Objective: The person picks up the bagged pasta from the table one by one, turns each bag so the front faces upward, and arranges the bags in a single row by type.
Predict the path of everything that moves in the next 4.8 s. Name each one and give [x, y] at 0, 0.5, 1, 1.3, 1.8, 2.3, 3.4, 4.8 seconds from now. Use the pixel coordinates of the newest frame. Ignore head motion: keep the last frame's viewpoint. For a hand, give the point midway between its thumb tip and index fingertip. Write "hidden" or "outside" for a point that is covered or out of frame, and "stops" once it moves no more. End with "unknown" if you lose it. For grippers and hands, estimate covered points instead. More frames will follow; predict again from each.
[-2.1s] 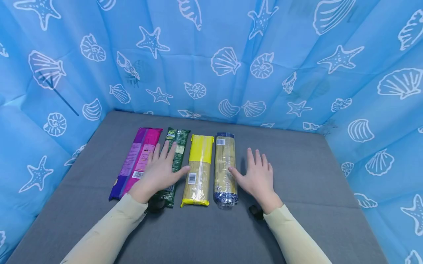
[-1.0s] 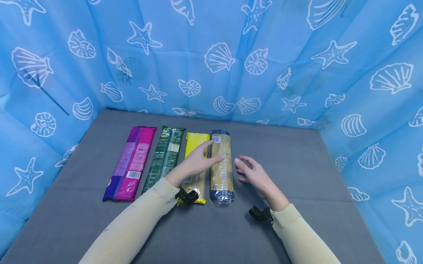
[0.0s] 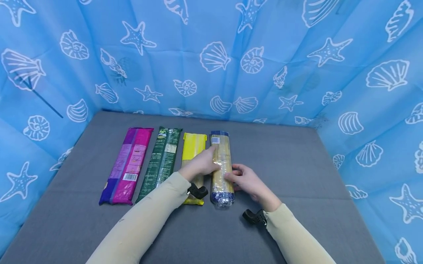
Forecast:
clear spaghetti bag with blue ends: [221, 167] [222, 167] [223, 161] [223, 156] [219, 148] [210, 149] [207, 159] [249, 151]
left hand: [222, 155] [222, 154] [221, 147] [219, 142] [216, 132] [211, 136] [205, 140] [250, 168]
right hand: [231, 170] [226, 169] [228, 162] [229, 158] [226, 157] [217, 166] [224, 168] [264, 154]

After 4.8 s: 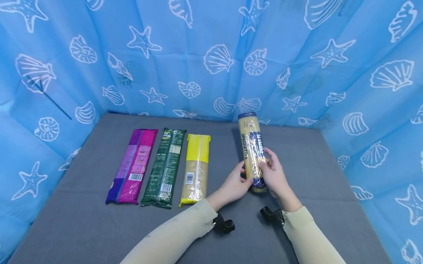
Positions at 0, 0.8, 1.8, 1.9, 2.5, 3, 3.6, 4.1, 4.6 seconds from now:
clear spaghetti bag with blue ends: [252, 152] [274, 150] stops
left hand: [253, 168] [276, 171] [261, 163] [254, 159] [212, 142] [201, 136] [200, 137] [202, 138] [198, 132]
right hand: [267, 154] [286, 152] [286, 142] [282, 141] [241, 153] [212, 170] [204, 178] stops

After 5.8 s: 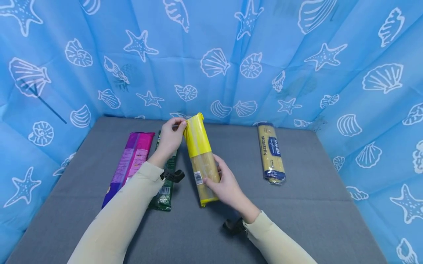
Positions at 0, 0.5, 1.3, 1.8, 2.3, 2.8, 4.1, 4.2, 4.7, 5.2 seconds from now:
yellow spaghetti bag: [202, 159] [207, 149] [209, 152] [207, 152] [202, 156] [203, 159] [229, 149] [232, 148] [246, 141] [251, 144]
left hand: [190, 122] [196, 121] [198, 127] [197, 126] [198, 127] [198, 132] [225, 157] [228, 159] [246, 157] [252, 159]
right hand: [211, 166] [219, 159] [215, 162] [213, 166] [215, 165] [215, 168] [241, 154] [243, 153] [258, 145] [261, 144]

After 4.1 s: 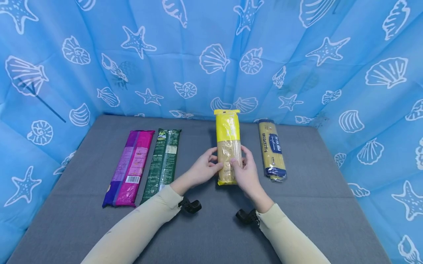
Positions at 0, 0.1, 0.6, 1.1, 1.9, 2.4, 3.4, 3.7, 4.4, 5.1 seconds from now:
yellow spaghetti bag: [229, 147] [232, 145] [247, 138] [252, 141] [252, 145] stops
left hand: [225, 155] [228, 157] [246, 155] [252, 156] [252, 160] [238, 157] [182, 136] [175, 133] [173, 137] [171, 133]
right hand: [241, 152] [244, 151] [258, 142] [261, 142] [260, 149] [250, 143] [192, 171] [176, 183] [171, 188] [171, 187]

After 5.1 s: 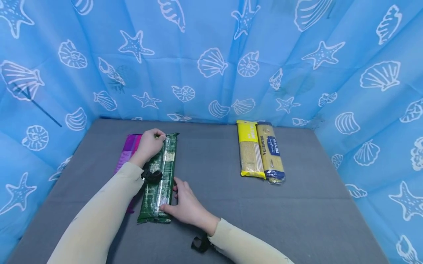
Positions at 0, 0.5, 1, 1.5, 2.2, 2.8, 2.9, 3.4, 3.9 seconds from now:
green spaghetti bag with red front label: [159, 177] [169, 168] [177, 161] [186, 146] [183, 146] [182, 147] [181, 147] [182, 149] [183, 158]
left hand: [169, 136] [165, 128] [166, 124] [169, 118] [170, 125] [169, 129] [169, 129] [170, 128] [177, 127]
right hand: [170, 191] [177, 184] [190, 174] [203, 160] [201, 164] [200, 169] [200, 170] [198, 172] [201, 169]

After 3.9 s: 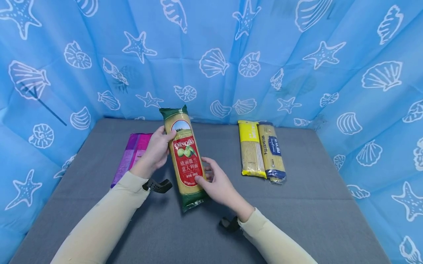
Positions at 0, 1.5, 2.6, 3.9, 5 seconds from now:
green spaghetti bag with red front label: [184, 156] [216, 152] [230, 151] stops
left hand: [179, 127] [213, 155] [229, 153] [207, 151] [143, 145]
right hand: [202, 168] [227, 155] [242, 150] [224, 152] [178, 171]

